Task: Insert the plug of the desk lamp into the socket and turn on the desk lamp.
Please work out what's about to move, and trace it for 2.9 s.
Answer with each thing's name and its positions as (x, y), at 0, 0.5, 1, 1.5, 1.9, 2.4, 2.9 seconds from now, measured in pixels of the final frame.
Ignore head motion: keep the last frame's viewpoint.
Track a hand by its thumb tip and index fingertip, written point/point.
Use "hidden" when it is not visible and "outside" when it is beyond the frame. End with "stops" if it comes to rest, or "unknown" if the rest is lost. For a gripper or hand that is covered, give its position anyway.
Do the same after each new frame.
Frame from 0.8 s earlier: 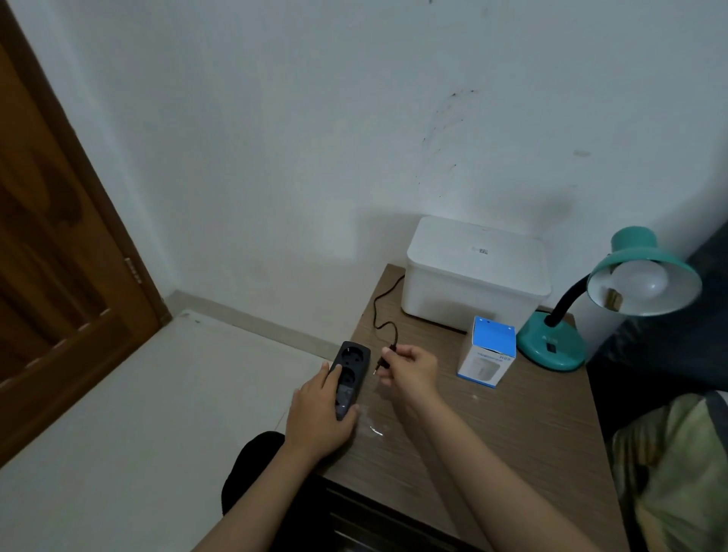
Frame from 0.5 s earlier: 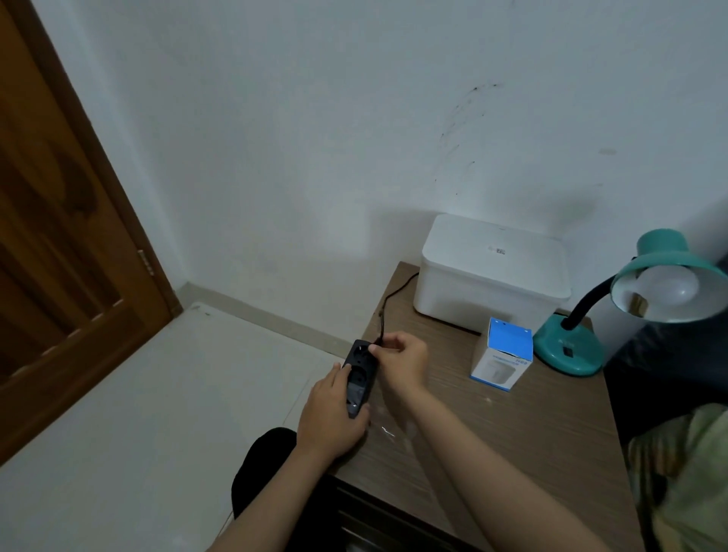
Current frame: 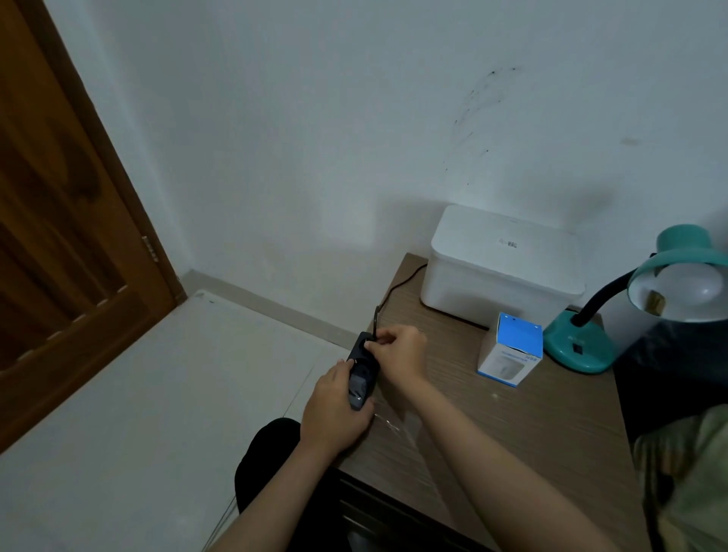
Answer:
left hand: (372, 397)/(352, 359) (372, 396)/(352, 360) (371, 399)/(350, 361) (556, 437)/(555, 403) (574, 378)/(557, 342) (568, 377)/(554, 343) (571, 382)/(561, 346)
right hand: (366, 344)/(371, 338) (366, 349)/(372, 341) (395, 374)/(395, 363) (582, 404)/(579, 399) (582, 360)/(580, 350) (579, 358)/(578, 350) (584, 354)/(580, 347)

